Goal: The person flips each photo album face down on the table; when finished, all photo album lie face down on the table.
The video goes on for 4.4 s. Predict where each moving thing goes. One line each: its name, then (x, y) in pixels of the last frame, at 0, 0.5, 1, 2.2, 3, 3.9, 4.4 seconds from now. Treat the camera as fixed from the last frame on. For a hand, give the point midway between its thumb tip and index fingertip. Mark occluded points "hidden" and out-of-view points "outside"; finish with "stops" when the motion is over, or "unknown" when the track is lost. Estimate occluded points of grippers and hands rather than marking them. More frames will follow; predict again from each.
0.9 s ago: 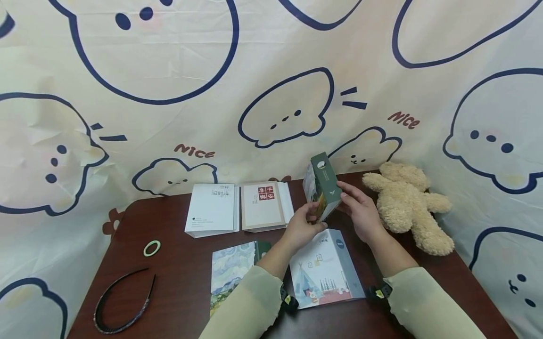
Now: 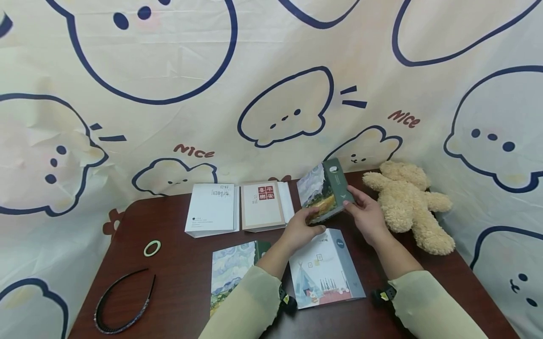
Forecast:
left hand: (317, 218) (316, 218) (316, 220) (312, 216) (289, 210) (263, 209) (252, 211)
right hand: (340, 193) (344, 198) (344, 203) (339, 204) (309, 203) (283, 210) (276, 212)

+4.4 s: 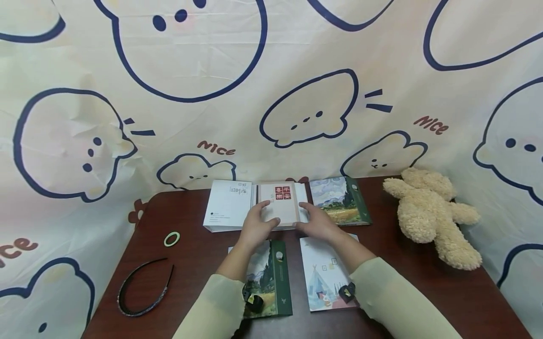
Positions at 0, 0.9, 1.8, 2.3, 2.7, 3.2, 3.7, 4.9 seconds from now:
beige photo album with red characters: (281, 204) (281, 204) (278, 204) (276, 200) (275, 198) (274, 196) stops
left hand: (269, 210) (261, 210) (258, 208) (257, 204) (256, 199) (259, 196) (262, 196) (270, 200)
right hand: (292, 213) (289, 214) (286, 214) (283, 214) (280, 213) (277, 212) (275, 211) (276, 199)

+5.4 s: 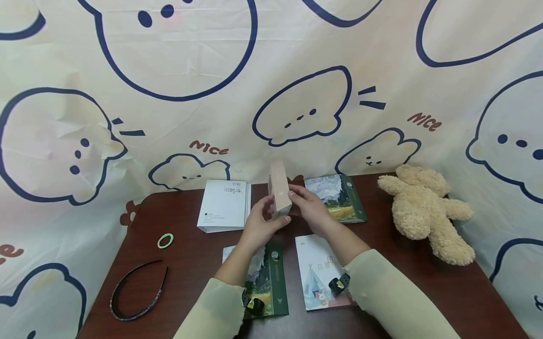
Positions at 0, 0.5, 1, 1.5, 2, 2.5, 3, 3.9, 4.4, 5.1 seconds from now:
beige photo album with red characters: (279, 189) (286, 193) (291, 195) (292, 197) (290, 198) (283, 200) (279, 201) stops
left hand: (276, 206) (284, 211) (288, 215) (286, 215) (283, 215) (277, 214) unknown
right hand: (282, 189) (293, 189) (302, 194) (306, 198) (305, 202) (300, 206) (297, 207) (294, 215) (292, 211) (271, 212)

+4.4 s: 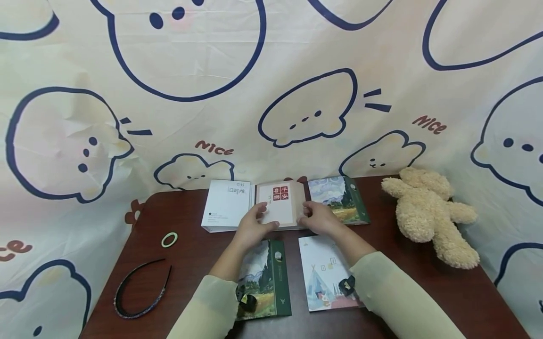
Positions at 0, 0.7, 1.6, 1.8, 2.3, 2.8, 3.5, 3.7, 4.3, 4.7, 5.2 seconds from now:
white photo album with handwritten-style lettering: (228, 204) (228, 204) (229, 205) (229, 205) (229, 205) (228, 204) (226, 205) (224, 205) (216, 203) (212, 202) (209, 200)
left hand: (267, 213) (245, 212) (211, 212) (206, 213) (203, 215) (204, 216) (201, 218) (199, 217) (192, 213) (192, 210) (195, 208)
right hand: (296, 212) (275, 213) (250, 217) (246, 218) (239, 218) (233, 218) (232, 220) (230, 220) (223, 222) (218, 224) (214, 226)

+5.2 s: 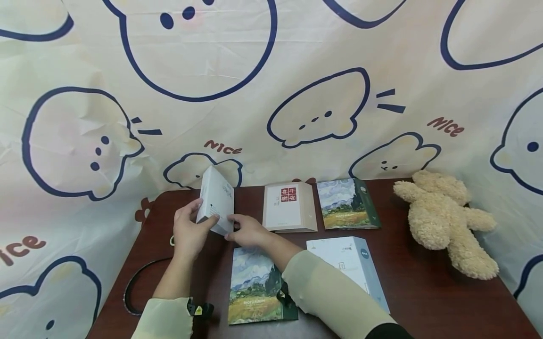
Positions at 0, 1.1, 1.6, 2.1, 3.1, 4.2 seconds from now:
white photo album with handwritten-style lettering: (216, 200) (225, 196) (238, 196) (246, 199) (245, 202) (236, 205)
left hand: (203, 208) (219, 209) (233, 210) (238, 214) (239, 219) (233, 222)
right hand: (221, 226) (230, 203) (239, 199) (246, 200) (248, 211) (252, 215)

